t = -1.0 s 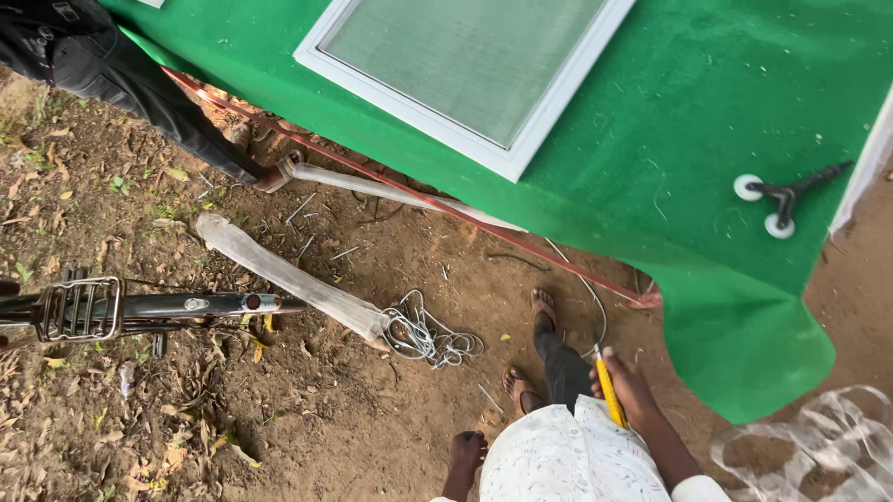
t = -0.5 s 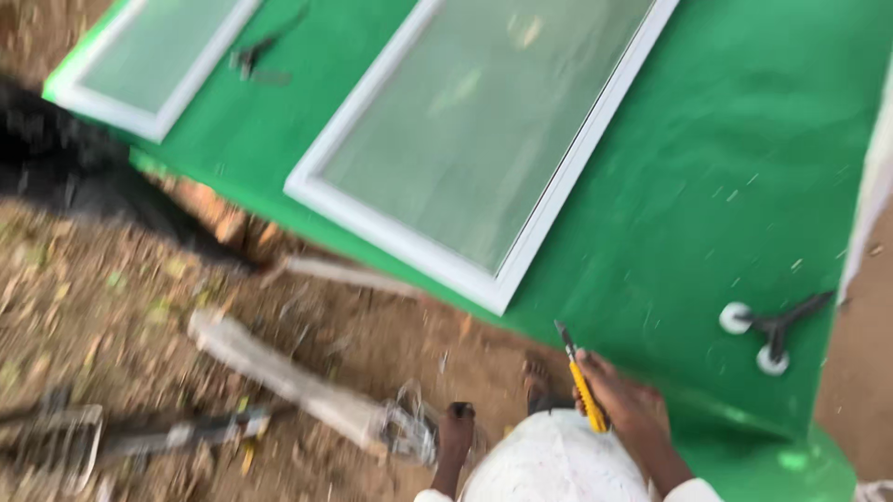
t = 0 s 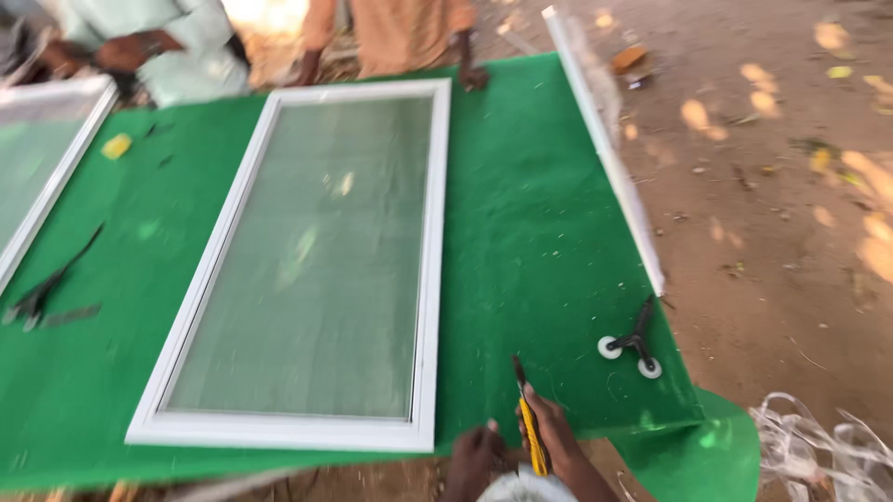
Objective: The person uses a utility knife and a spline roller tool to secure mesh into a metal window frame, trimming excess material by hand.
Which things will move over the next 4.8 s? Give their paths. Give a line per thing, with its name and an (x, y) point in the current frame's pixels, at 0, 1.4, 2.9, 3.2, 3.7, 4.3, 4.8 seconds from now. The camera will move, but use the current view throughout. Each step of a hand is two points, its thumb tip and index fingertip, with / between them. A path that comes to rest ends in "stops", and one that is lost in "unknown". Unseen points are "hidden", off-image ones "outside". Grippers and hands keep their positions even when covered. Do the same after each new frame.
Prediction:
yellow utility knife: (530, 425) (515, 398) (494, 417) (501, 421) (504, 429) (499, 428) (492, 426)
white window frame with mesh: (324, 244) (324, 244) (324, 244) (324, 244) (324, 244) (312, 261) (325, 261)
left hand: (491, 428)/(497, 447) (522, 436)/(523, 424) (433, 455)/(438, 452) (390, 455)/(384, 451) (406, 448)/(399, 448) (405, 441)/(405, 443) (394, 447)/(397, 449)
right hand: (528, 392)/(520, 415) (517, 416)/(511, 398) (494, 420)/(491, 417) (497, 423)/(494, 419) (497, 431)/(496, 425) (495, 431)/(494, 426) (488, 430)/(486, 423)

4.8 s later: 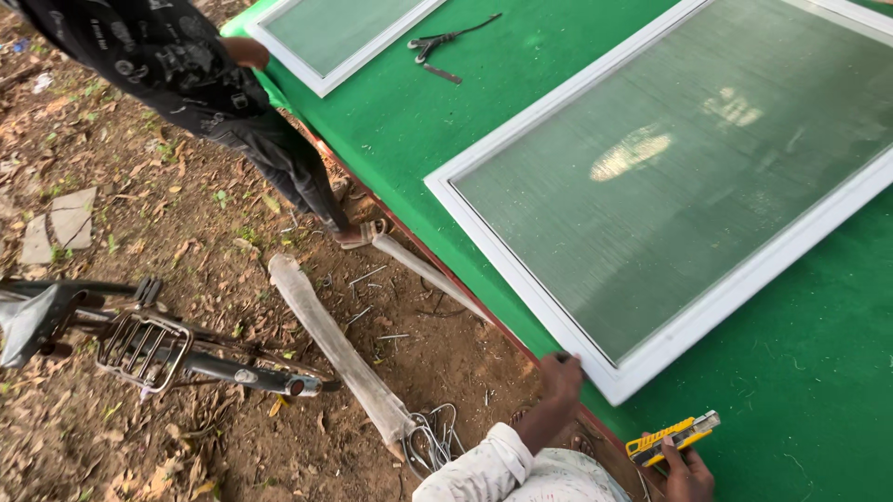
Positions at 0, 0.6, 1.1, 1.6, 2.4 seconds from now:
yellow utility knife: (671, 439) (673, 437) (711, 451) (681, 409) (674, 339)
white window frame with mesh: (684, 160) (638, 129) (609, 109) (621, 152) (580, 224)
left hand: (576, 353)/(574, 356) (463, 255)/(465, 259) (456, 196)/(445, 206) (471, 267)/(464, 275) (430, 426)/(433, 442)
right hand: (667, 438)/(666, 429) (671, 429)/(665, 424) (706, 443)/(706, 440) (695, 405)/(671, 398) (648, 329)/(655, 328)

